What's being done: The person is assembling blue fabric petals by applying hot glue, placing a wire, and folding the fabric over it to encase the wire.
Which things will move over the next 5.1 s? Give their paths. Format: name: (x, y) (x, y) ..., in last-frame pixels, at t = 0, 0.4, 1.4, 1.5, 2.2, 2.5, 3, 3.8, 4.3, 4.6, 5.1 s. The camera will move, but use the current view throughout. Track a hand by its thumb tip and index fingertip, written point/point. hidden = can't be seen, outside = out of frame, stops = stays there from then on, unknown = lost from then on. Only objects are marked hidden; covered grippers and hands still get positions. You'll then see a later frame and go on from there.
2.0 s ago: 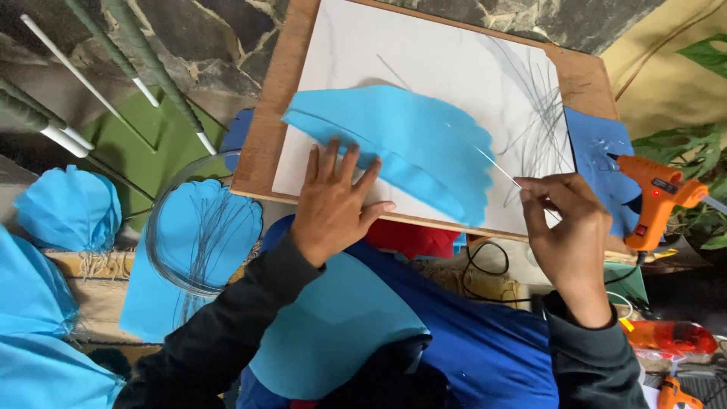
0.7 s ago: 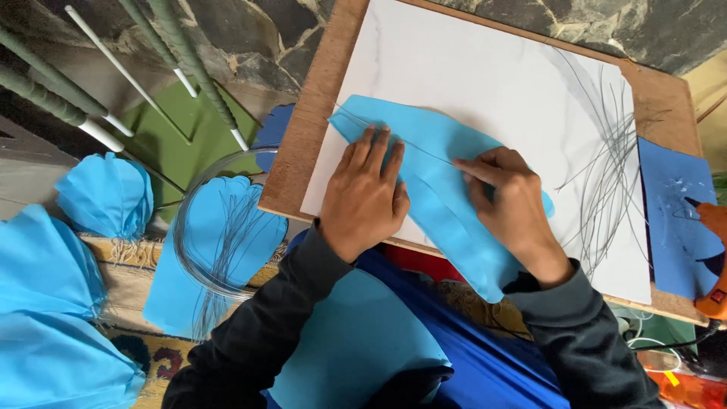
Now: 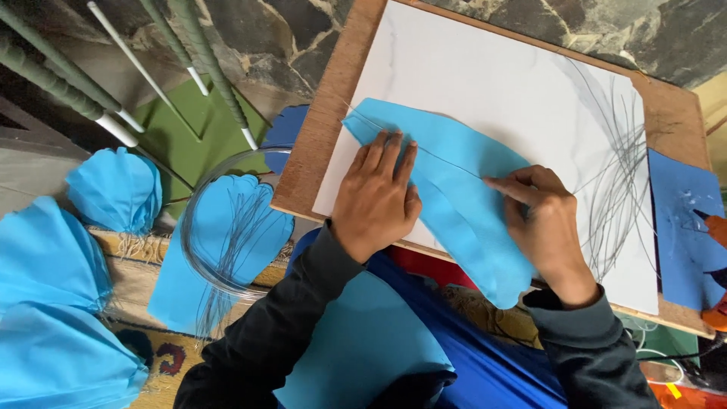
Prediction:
blue fabric petal: (449, 189) (459, 193) (463, 193) (463, 192) (465, 194) (462, 192) (461, 192) (464, 191) (464, 185) (473, 187) (480, 195)
thin metal wire strand: (429, 153) (440, 161) (441, 159) (440, 159) (444, 160) (441, 158) (443, 158) (445, 158) (454, 159) stops
orange hot glue gun: (719, 250) (719, 250) (719, 250) (719, 250) (719, 250) (719, 250) (719, 250) (719, 250) (719, 250) outside outside
left hand: (414, 184)/(415, 142) (416, 187)/(419, 143) (417, 187)/(420, 144) (417, 187)/(419, 145) (416, 188)/(417, 144) (417, 187)/(422, 145) (424, 191)/(430, 153) (427, 190)/(433, 157) (433, 187)/(439, 151) (435, 189)/(445, 152) (435, 188)/(443, 140)
right hand: (511, 193)/(486, 182) (533, 195)/(518, 181) (542, 205)/(538, 199) (543, 204)/(537, 199) (544, 207)/(540, 199) (542, 202)/(542, 200) (543, 203)/(541, 198) (553, 203)/(548, 197) outside (719, 273)/outside outside

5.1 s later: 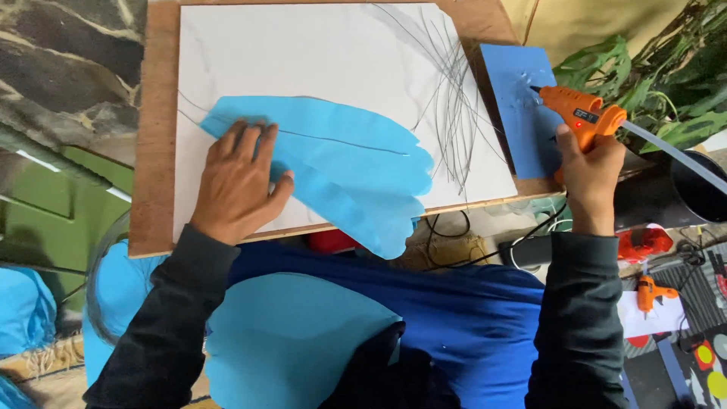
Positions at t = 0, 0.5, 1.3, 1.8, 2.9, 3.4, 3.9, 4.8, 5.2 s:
blue fabric petal: (332, 161) (330, 162) (336, 166) (330, 174) stops
orange hot glue gun: (582, 117) (591, 112) (437, 1) (271, 69) (246, 91) stops
right hand: (566, 131)/(570, 142) (578, 125)/(581, 123) (425, 26)/(424, 12) (280, 95)/(282, 86) (260, 115)/(272, 116) (255, 112)/(269, 118) (258, 113)/(268, 118) (252, 109)/(267, 115) (261, 110)/(274, 113)

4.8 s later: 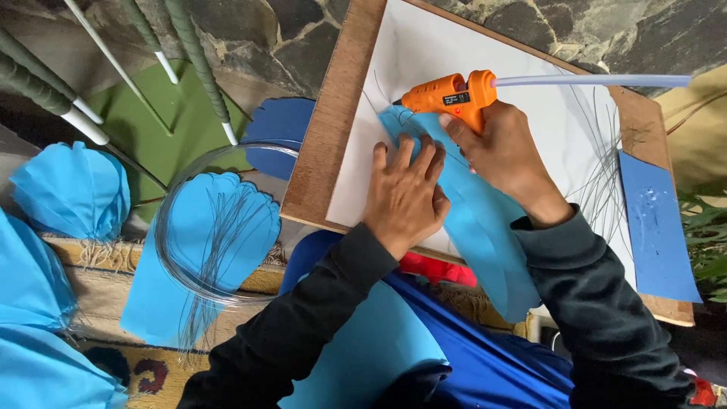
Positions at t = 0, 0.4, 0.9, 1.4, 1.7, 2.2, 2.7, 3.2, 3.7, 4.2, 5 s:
orange hot glue gun: (456, 99) (459, 100) (464, 102) (464, 104) (464, 105) (468, 107) (474, 112) (485, 119) (496, 115) (493, 114) (509, 118)
right hand: (453, 121)/(458, 130) (459, 125)/(464, 131) (465, 122)/(469, 129) (467, 124)/(472, 130) (462, 125)/(468, 130) (463, 124)/(480, 142) (468, 126)/(482, 142) (479, 135)/(496, 153) (491, 134)/(511, 151) (496, 139)/(505, 143) (497, 144)/(508, 159)

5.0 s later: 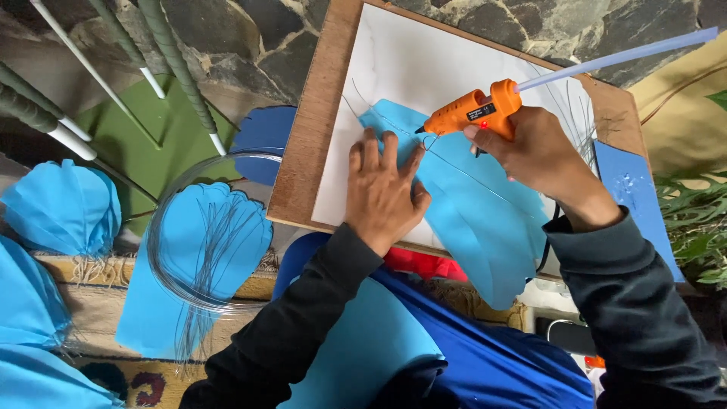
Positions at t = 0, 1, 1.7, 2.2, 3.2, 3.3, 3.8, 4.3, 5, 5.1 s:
orange hot glue gun: (480, 111) (477, 118) (480, 121) (487, 125) (508, 136) (509, 138) (515, 142) (514, 142) (520, 146) (522, 147)
left hand: (419, 185)/(415, 144) (420, 185)/(392, 164) (419, 185)/(391, 168) (420, 184)/(390, 158) (422, 182)/(390, 152) stops
right hand: (471, 137)/(483, 150) (466, 140)/(484, 155) (474, 144)/(499, 159) (481, 149)/(499, 159) (499, 159)/(533, 183) (502, 161)/(528, 180) (509, 167)/(527, 177) (509, 165)/(528, 178) (514, 170)/(532, 183) (516, 170)/(530, 180)

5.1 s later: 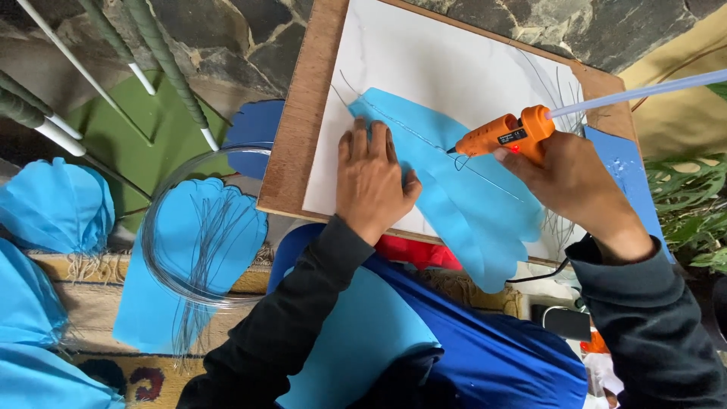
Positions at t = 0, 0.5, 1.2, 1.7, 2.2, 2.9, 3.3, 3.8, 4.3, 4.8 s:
blue fabric petal: (450, 182) (451, 183) (450, 178) (444, 175) (450, 171) (434, 168) (429, 168) (438, 172) (437, 187) (471, 182)
orange hot glue gun: (511, 136) (541, 153) (665, 157) (665, 205) (672, 208) (661, 207) stops
left hand: (411, 171)/(378, 140) (412, 172)/(378, 139) (406, 172)/(381, 128) (400, 171)/(376, 137) (403, 183)/(381, 144) (406, 184)/(384, 156) (400, 182)/(383, 152) (400, 180)/(386, 154) (402, 180)/(388, 153) (372, 159)/(372, 135)
right hand: (505, 159)/(519, 168) (525, 165)/(521, 176) (686, 166)/(634, 147) (645, 214)/(638, 233) (643, 218)/(664, 215) (450, 129)/(437, 119) (413, 126)/(411, 104) (422, 140)/(413, 107) (413, 141)/(399, 131) (399, 162)/(397, 144)

